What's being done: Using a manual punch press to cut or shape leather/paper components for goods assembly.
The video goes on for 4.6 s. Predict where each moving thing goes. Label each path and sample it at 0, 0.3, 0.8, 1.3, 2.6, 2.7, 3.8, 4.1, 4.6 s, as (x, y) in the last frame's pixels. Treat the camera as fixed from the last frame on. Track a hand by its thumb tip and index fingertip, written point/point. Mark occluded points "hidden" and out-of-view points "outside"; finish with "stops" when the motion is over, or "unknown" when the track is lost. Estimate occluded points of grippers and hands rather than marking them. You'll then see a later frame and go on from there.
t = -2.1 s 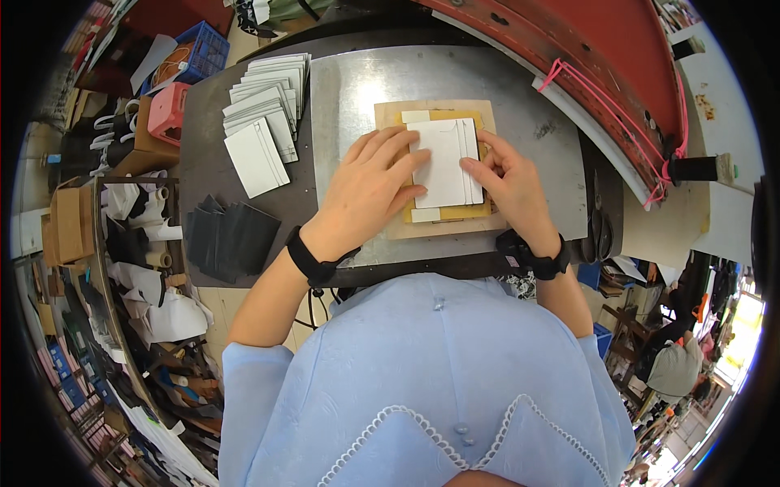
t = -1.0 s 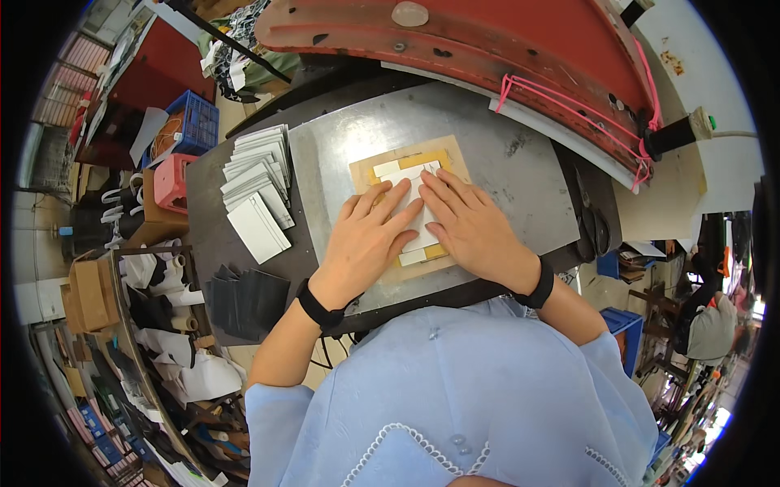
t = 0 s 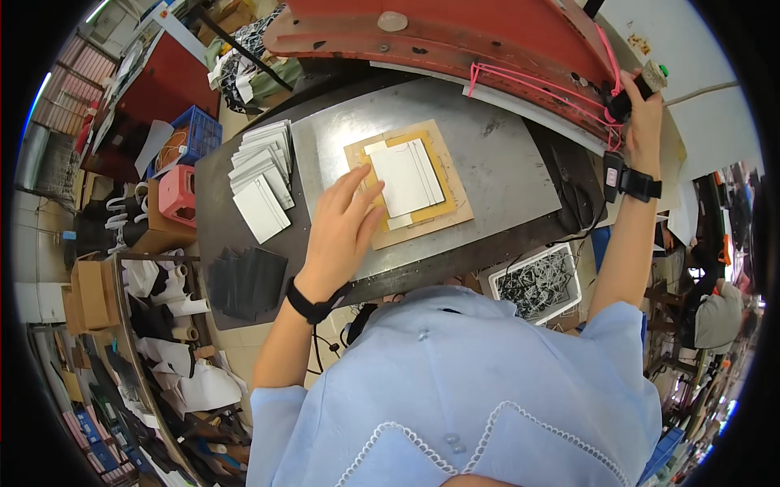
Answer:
red punch press swing arm: (487, 30) (486, 28) (478, 81) (430, 143) (459, 109) (457, 100) (491, 23) stops
black and white leather card holder: (406, 178) (406, 178) (406, 178) hidden hidden hidden (408, 163) (426, 172) (420, 177)
left hand: (379, 210)/(379, 187) (401, 261)/(405, 245) (492, 314)/(509, 259) (250, 349)/(292, 250) (531, 340)/(515, 197) (536, 330)/(540, 206) (390, 166)/(387, 146) (387, 182)/(382, 177) (380, 178)/(398, 169)
right hand: (625, 74)/(634, 71) (619, 81)/(633, 74) (646, 177)/(648, 141) (680, 113)/(651, 72) (670, 99)/(663, 82) (667, 104)/(657, 84) (431, 169)/(426, 143) (460, 152)/(447, 161) (455, 218)/(443, 201)

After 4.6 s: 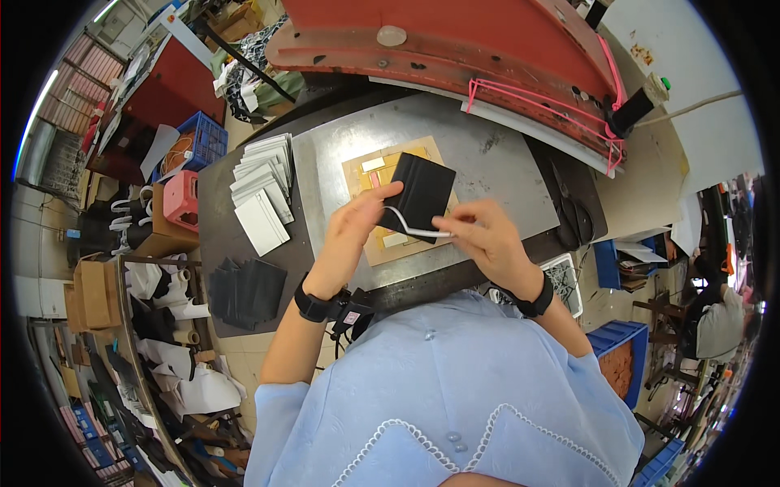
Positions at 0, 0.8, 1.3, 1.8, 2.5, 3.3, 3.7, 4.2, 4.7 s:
black and white leather card holder: (418, 196) (271, 281) stops
black and white leather card holder: (262, 223) (262, 223) (268, 221) (238, 203) (414, 204) (406, 197) stops
left hand: (376, 199)/(395, 189) (238, 272)/(222, 254) (249, 224)/(235, 212) (230, 211)/(226, 214) (370, 214)/(360, 190) (386, 227)/(383, 199) (384, 224)/(383, 198) (394, 234)/(396, 197) (397, 230)/(400, 198)
right hand: (451, 238)/(439, 222) (585, 281)/(589, 262) (474, 266)/(469, 244) (461, 261)/(453, 244) (439, 195)/(433, 191) (429, 192)/(431, 177) stops

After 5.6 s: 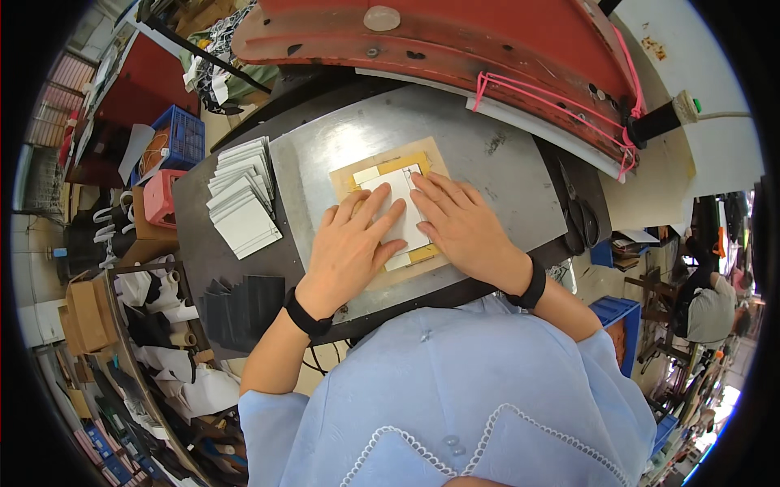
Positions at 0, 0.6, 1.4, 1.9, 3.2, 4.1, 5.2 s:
red punch press swing arm: (500, 37) (500, 37) (492, 32) (478, 97) (362, 118) (512, 65) (493, 13)
black and white leather card holder: (403, 211) (407, 212) (401, 223) (401, 223) hidden (403, 209) (422, 132)
left hand: (396, 245)/(399, 205) (391, 242)/(393, 201) (403, 330)/(411, 316) (501, 390)/(515, 349) (289, 439)/(308, 391) (418, 262)/(414, 228) (363, 211)/(347, 189)
right hand: (425, 224)/(419, 198) (474, 222)/(466, 190) (637, 116)/(651, 106) (682, 218)/(685, 174) (692, 177)/(660, 135) (697, 214)/(662, 159) (448, 157)/(439, 145)

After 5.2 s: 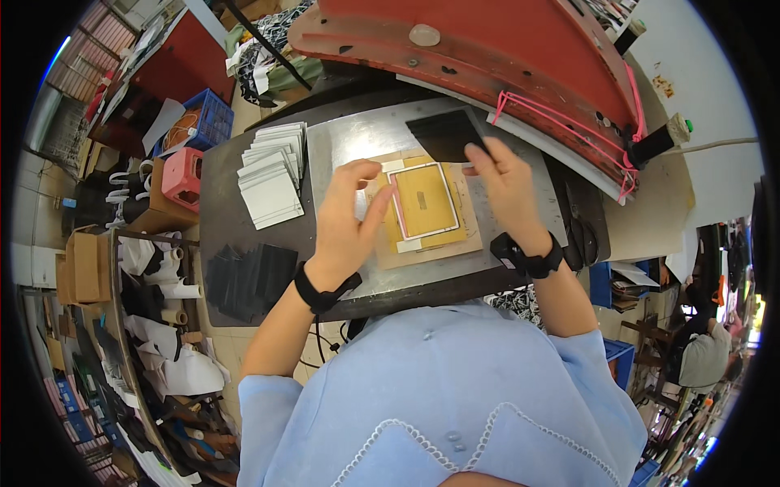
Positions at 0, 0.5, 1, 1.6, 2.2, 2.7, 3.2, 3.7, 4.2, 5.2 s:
black and white leather card holder: (446, 135) (419, 203) (276, 264) (277, 274) stops
black and white leather card holder: (272, 201) (272, 201) (272, 201) (272, 201) (272, 201) (272, 201) (280, 197) (340, 212) (430, 201) (422, 204)
thin leather trim scrap: (423, 201) (419, 200) (416, 200) (532, 209) (563, 341) hidden hidden hidden hidden hidden
left hand: (388, 188)/(377, 167) (399, 223)/(400, 202) (273, 282)/(254, 267) (340, 393)/(360, 396) (348, 391)/(371, 390) (266, 311)/(268, 297) (277, 215)/(265, 182) (311, 215)/(318, 210) (378, 228)/(374, 211) (403, 236)/(401, 201)
right hand: (466, 156)/(459, 148) (468, 189)/(452, 181) (441, 226)/(440, 220) (591, 212)/(587, 194) (567, 320)/(564, 319) (504, 302)/(498, 286) (452, 298)/(445, 280) (446, 258)/(437, 251) (453, 203)/(450, 187) (443, 206)/(448, 184)

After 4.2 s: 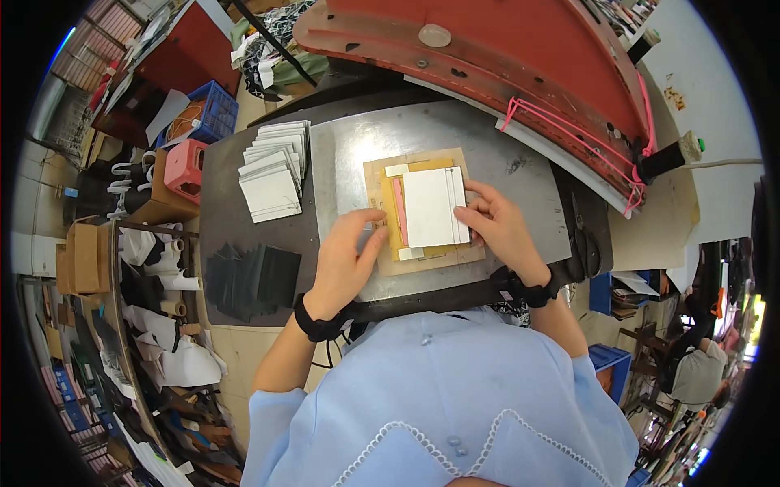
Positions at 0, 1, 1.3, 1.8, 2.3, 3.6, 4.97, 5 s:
red punch press swing arm: (536, 55) (536, 55) (536, 55) (536, 55) (536, 55) (535, 55) (477, 185) (476, 187)
left hand: (381, 234)/(378, 216) (407, 243)/(406, 207) (405, 240)/(404, 206) (404, 237)/(403, 205) (406, 241)/(405, 205) (423, 228)/(425, 192) (320, 420)/(395, 333) (271, 405)/(375, 337)
right hand: (459, 211)/(457, 193) (449, 213)/(454, 189) (448, 215)/(456, 189) (447, 214)/(456, 187) (447, 214)/(449, 187) (664, 152)/(683, 147) (708, 207)/(691, 159) (708, 211)/(688, 160)

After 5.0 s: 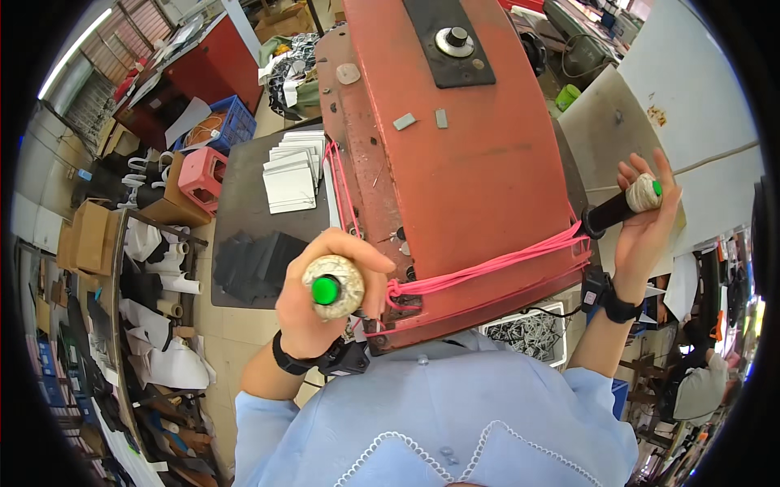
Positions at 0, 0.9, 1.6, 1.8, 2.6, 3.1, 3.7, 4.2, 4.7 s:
red punch press swing arm: (463, 158) (450, 167) (523, 121) (523, 100) (520, 81) stops
black and white leather card holder: hidden hidden (427, 204) (427, 203) (437, 195) (441, 233) (313, 196) (289, 260) (289, 260)
black and white leather card holder: (289, 189) (289, 189) (289, 189) (289, 189) (289, 189) (289, 189) (292, 188) (295, 188) (288, 169)
thin leather trim scrap: hidden hidden hidden hidden hidden (435, 207) (487, 276) hidden hidden
left hand: (286, 283)/(380, 262) (271, 313)/(365, 261) (427, 250)/(430, 222) (423, 235)/(425, 211) (403, 194)/(388, 170) (418, 201)/(430, 213) (284, 167)/(298, 161) (294, 206)/(287, 175) (287, 191)/(278, 182)
right hand: (675, 185)/(654, 150) (664, 184)/(631, 157) (654, 224)/(617, 182) (668, 187)/(644, 159) (466, 193)/(458, 192) (465, 228)/(456, 208) (508, 290)/(502, 283) (561, 310)/(565, 289) (475, 265)/(468, 244)

